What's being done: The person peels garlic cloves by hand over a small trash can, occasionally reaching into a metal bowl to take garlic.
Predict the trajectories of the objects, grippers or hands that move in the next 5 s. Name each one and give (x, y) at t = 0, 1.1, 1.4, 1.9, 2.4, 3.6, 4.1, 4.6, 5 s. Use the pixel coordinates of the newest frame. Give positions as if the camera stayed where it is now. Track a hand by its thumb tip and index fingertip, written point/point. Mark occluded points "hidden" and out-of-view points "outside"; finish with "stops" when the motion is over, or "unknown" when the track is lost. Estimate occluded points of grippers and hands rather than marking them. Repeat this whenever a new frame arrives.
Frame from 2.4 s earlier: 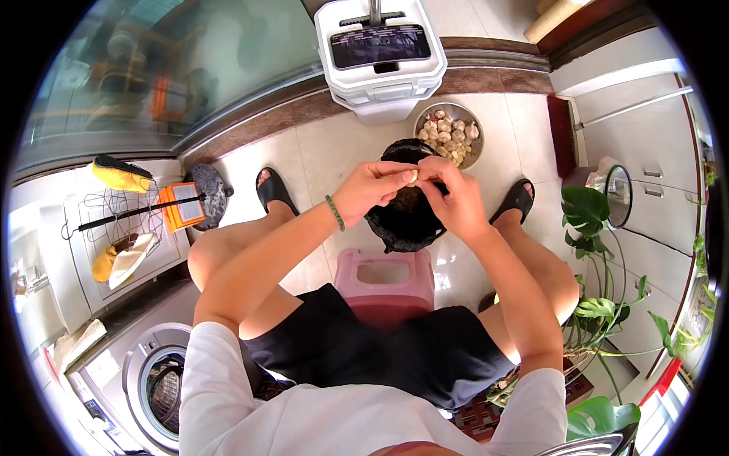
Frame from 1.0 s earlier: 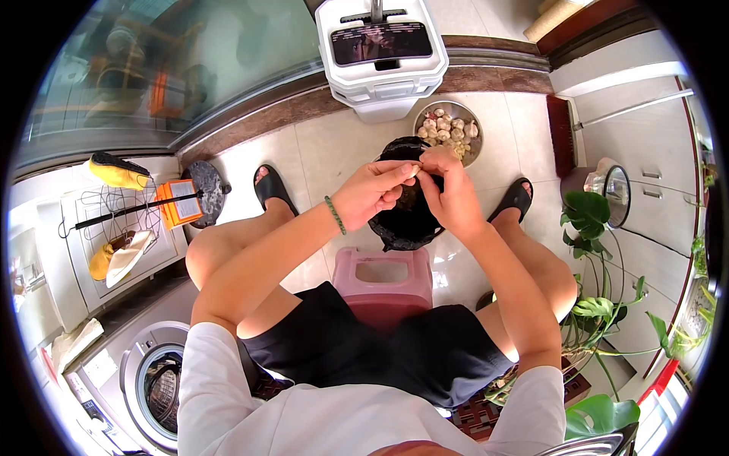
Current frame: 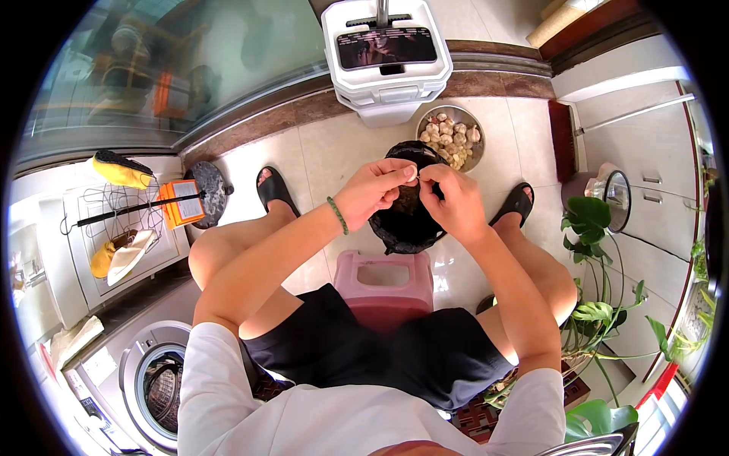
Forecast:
left hand: (411, 169)/(417, 172) (416, 174)/(425, 165) (415, 177)/(422, 163) (411, 178)/(421, 162) (411, 175)/(419, 155) (412, 182)/(420, 163) (412, 174)/(417, 162) (401, 162)/(414, 155) (398, 156)/(413, 167)

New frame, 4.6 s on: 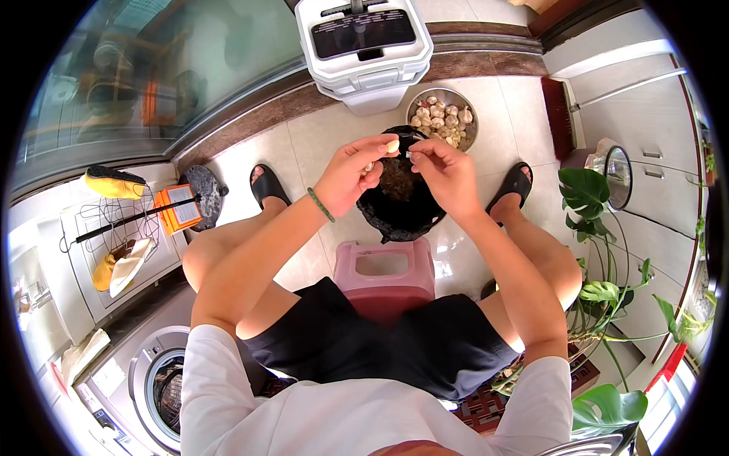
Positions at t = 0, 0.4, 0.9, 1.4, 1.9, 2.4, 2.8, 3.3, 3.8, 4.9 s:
garlic clove: (393, 146) (396, 148) (405, 151) (409, 149) (450, 138) hidden hidden hidden hidden hidden
partial garlic bulb: (368, 166) (372, 169) (367, 161) (359, 158) (373, 166) (385, 174) (399, 169) (399, 179) (401, 177) hidden
left hand: (384, 147)/(397, 140) (380, 141)/(397, 151) (396, 153)/(394, 155) (390, 153)/(395, 148) (388, 172)/(397, 163) (389, 182)/(394, 160) (398, 172)/(405, 163) (398, 176)/(409, 178) (400, 177)/(408, 174) (392, 170)/(401, 175)
right hand: (417, 155)/(413, 152) (411, 155)/(411, 148) (414, 153)/(407, 150) (415, 152)/(409, 153) (457, 138)/(452, 138) (464, 149)/(463, 148) (403, 185)/(403, 159) (407, 193)/(402, 169) (410, 186)/(403, 164) (407, 171)/(402, 158)

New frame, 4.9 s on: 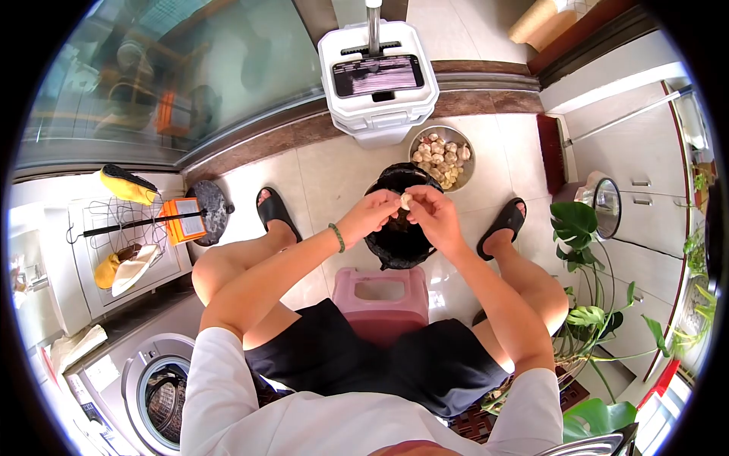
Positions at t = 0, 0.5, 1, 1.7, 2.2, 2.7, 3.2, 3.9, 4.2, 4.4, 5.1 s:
left hand: (396, 203)/(403, 208) (401, 201)/(405, 205) (401, 219)/(404, 211) (402, 195)/(412, 202) (408, 194)/(408, 201) (400, 209)/(404, 208) (399, 209)/(403, 206) (402, 213)/(398, 207) (400, 200)/(398, 199) (397, 194)/(397, 195) (399, 209)/(398, 201)
right hand: (410, 205)/(406, 194) (407, 207)/(403, 196) (409, 220)/(412, 212) (420, 197)/(417, 195) (420, 194)/(420, 192) (408, 202)/(407, 203) (413, 204)/(410, 199) (411, 210)/(413, 211) (413, 212)/(413, 212) (419, 209)/(421, 206) (412, 210)/(410, 202)

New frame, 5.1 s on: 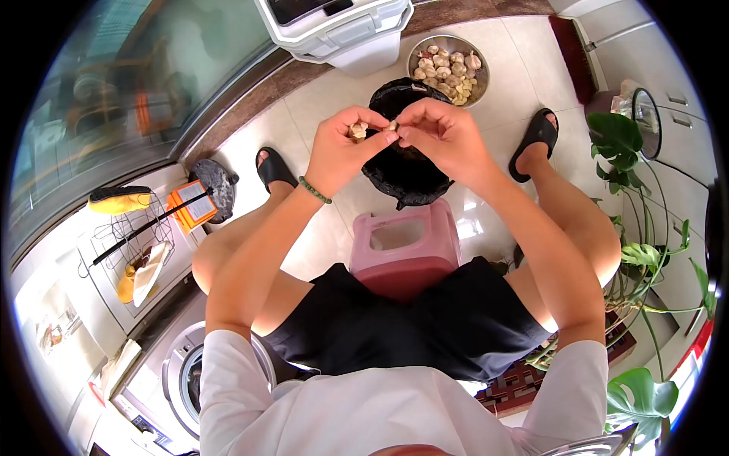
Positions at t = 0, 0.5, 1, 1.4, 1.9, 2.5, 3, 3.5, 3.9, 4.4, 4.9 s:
partial garlic bulb: (358, 130) (357, 128) (357, 129) (358, 127) (369, 137) (356, 128) (348, 122) (342, 115) (349, 118) (355, 118) (359, 130)
garlic clove: (393, 125) (393, 124) (397, 123) (396, 121) (402, 131) (391, 120) (381, 107) (378, 103) (387, 112) (393, 112) (395, 124)
left hand: (389, 134)/(386, 125) (388, 128)/(390, 115) (388, 128)/(391, 117) (388, 131)/(390, 117) (396, 138)/(397, 134) (382, 123)/(388, 120) (379, 113)/(384, 110) (371, 104)/(378, 100) (379, 111)/(384, 109) (386, 116)/(391, 111) (387, 127)/(393, 125)
right hand: (405, 132)/(400, 123) (404, 130)/(398, 126) (406, 132)/(404, 128) (406, 130)/(405, 124) (410, 137)/(406, 116) (404, 124)/(402, 97) (390, 112)/(389, 116) (394, 115)/(395, 103) (400, 117)/(398, 110) (404, 121)/(405, 114) (402, 132)/(408, 128)

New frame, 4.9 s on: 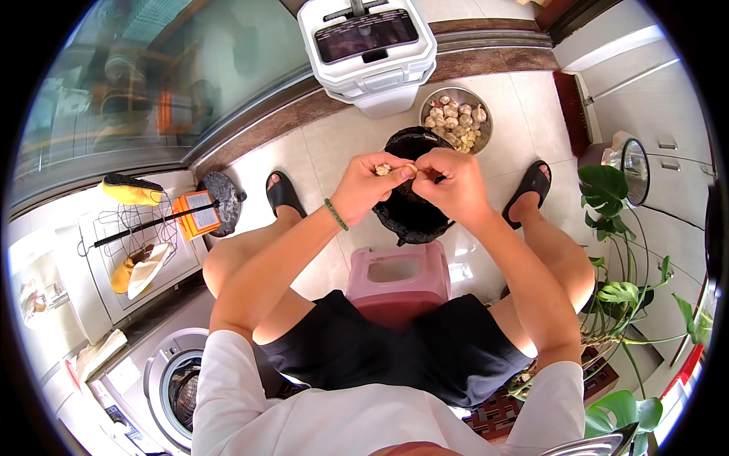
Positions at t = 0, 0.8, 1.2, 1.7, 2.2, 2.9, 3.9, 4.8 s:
partial garlic bulb: (382, 170) (381, 165) (371, 156) (370, 159) (380, 172) (376, 170) (372, 163) (377, 168)
garlic clove: (412, 169) (411, 157) (404, 149) (402, 155) (414, 170) (411, 170) (404, 156) (408, 164)
left hand: (405, 170)/(410, 170) (407, 165)/(411, 151) (398, 152)/(406, 148) (398, 156)/(404, 146) (405, 178)/(410, 170) (403, 176)/(408, 167) (399, 165)/(404, 156) (407, 169)/(409, 161)
right hand: (418, 176)/(423, 174) (417, 160)/(419, 164) (423, 162)/(419, 163) (419, 173)/(419, 171) (419, 176)/(420, 174) (417, 174)/(418, 170) (413, 162)/(410, 159) (419, 172)/(421, 168)

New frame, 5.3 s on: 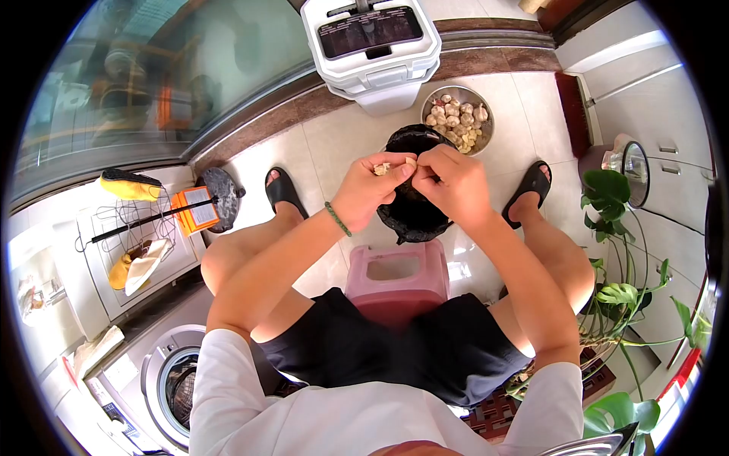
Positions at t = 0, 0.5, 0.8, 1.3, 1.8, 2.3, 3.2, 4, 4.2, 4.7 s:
right hand: (421, 168)/(428, 170) (424, 166)/(424, 159) (423, 166)/(422, 160) (425, 169)/(425, 167) (422, 165)/(424, 164) (422, 161)/(426, 162) (431, 148)/(436, 149) (421, 166)/(420, 159) (422, 168)/(425, 163) (421, 168)/(427, 166)

